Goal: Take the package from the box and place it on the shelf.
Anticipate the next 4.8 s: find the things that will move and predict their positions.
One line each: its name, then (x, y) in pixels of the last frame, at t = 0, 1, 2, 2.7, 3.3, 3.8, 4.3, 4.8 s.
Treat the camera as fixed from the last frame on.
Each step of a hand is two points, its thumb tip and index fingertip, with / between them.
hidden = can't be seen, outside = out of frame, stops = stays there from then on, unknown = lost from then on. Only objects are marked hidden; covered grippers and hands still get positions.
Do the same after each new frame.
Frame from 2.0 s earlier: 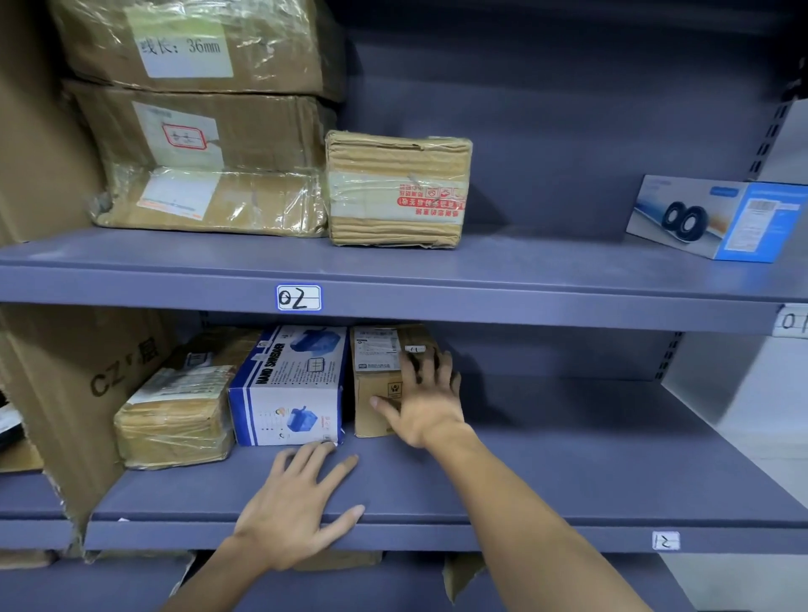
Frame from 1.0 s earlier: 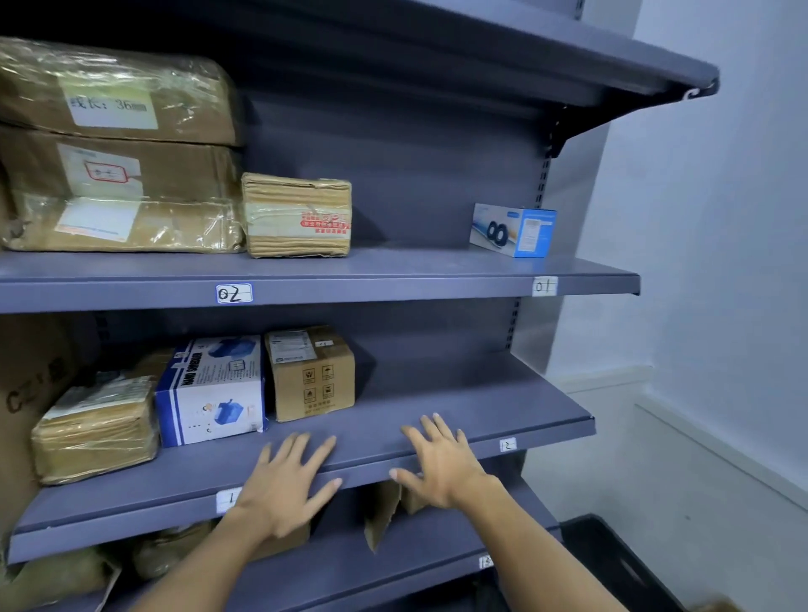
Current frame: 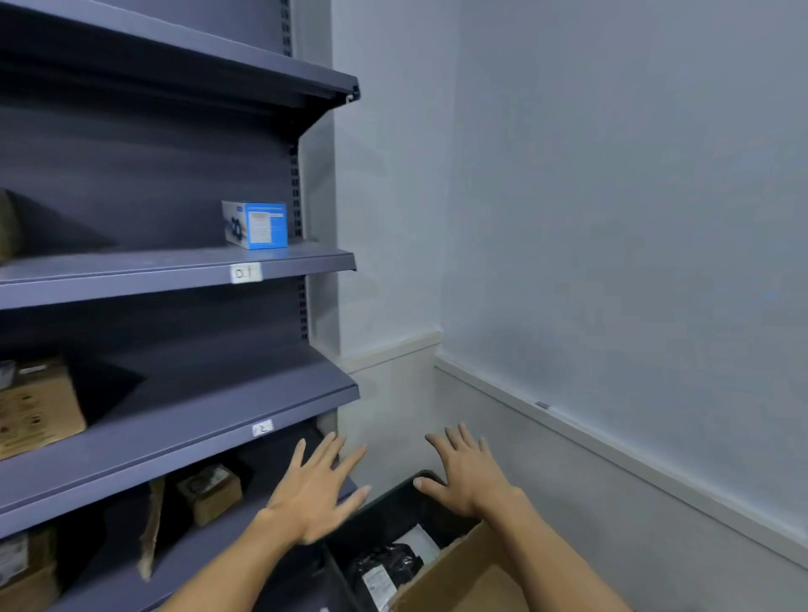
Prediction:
left hand: (368, 485)/(365, 437) (427, 416)/(434, 390) (456, 419)/(453, 401) (425, 492)/(416, 493) (405, 549)/(397, 542) (397, 568)/(386, 565) (389, 596)/(368, 573) outside/(360, 575)
right hand: (416, 474)/(428, 427) (454, 413)/(471, 383) (469, 416)/(478, 398) (440, 491)/(448, 476) (414, 541)/(421, 525) (405, 555)/(408, 537) (403, 585)/(401, 556) (406, 596)/(405, 564)

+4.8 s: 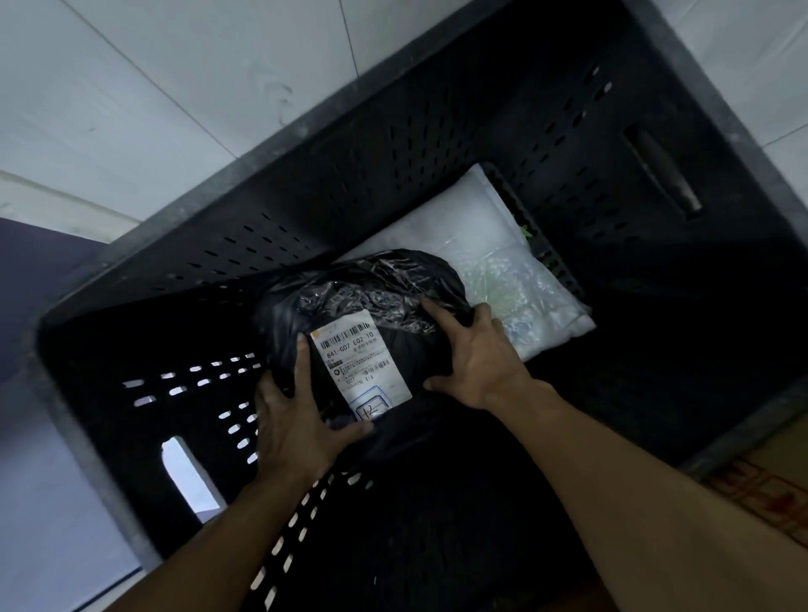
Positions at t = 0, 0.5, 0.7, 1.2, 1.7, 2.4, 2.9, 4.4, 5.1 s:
black plastic-wrapped package: (369, 350) (418, 326) (415, 327) (416, 330) (468, 318) hidden hidden hidden hidden
left hand: (377, 423)/(294, 331) (399, 400)/(333, 298) (400, 408)/(333, 294) (401, 407)/(339, 294) (437, 409)/(339, 254) (499, 573)/(226, 159) unknown
right hand: (423, 382)/(426, 294) (473, 357)/(488, 264) (468, 369)/(481, 267) (465, 370)/(484, 268) (541, 360)/(579, 218) outside unknown

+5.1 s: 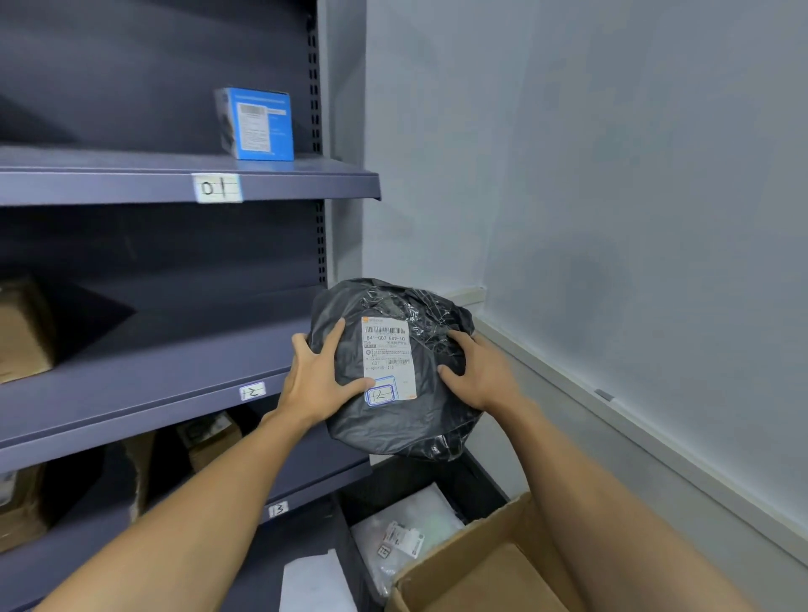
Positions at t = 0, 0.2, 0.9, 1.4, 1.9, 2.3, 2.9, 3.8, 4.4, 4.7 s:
black plastic-wrapped package: (393, 367) (363, 367) (268, 339) (239, 347) (235, 349) (235, 343) (233, 334) stops
left hand: (376, 383)/(338, 319) (342, 386)/(299, 321) (250, 347)/(195, 291) (223, 342)/(162, 299) (208, 336)/(150, 309) (206, 333)/(154, 309) (230, 327)/(212, 310) (234, 323)/(229, 301) (300, 335)/(306, 309) (370, 339)/(368, 314)
right hand: (440, 365)/(449, 329) (408, 363)/(416, 325) (324, 317)/(318, 283) (294, 314)/(287, 288) (279, 315)/(281, 296) (265, 310)/(271, 295) (241, 327)/(253, 308) (258, 310)/(271, 294) (330, 347)/(352, 318) (393, 348)/(409, 322)

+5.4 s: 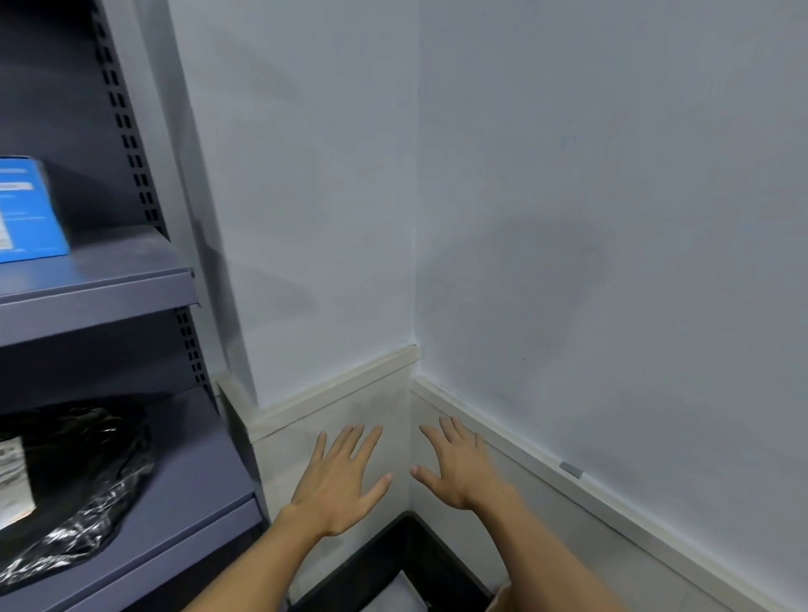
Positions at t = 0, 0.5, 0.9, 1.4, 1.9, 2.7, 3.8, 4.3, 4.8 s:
white bubble mailer: (395, 596) (395, 596) (395, 596) (395, 596) (395, 596) (395, 596) (370, 611) (375, 591) (378, 562)
left hand: (389, 473)/(377, 420) (404, 491)/(402, 444) (408, 522)/(407, 480) (402, 599)/(394, 566) outside outside outside outside outside
right hand: (413, 462)/(424, 418) (419, 491)/(437, 452) (421, 530)/(439, 493) (428, 596)/(440, 561) outside/(437, 587) outside/(404, 600) outside/(407, 605) outside/(417, 584) outside/(429, 561)

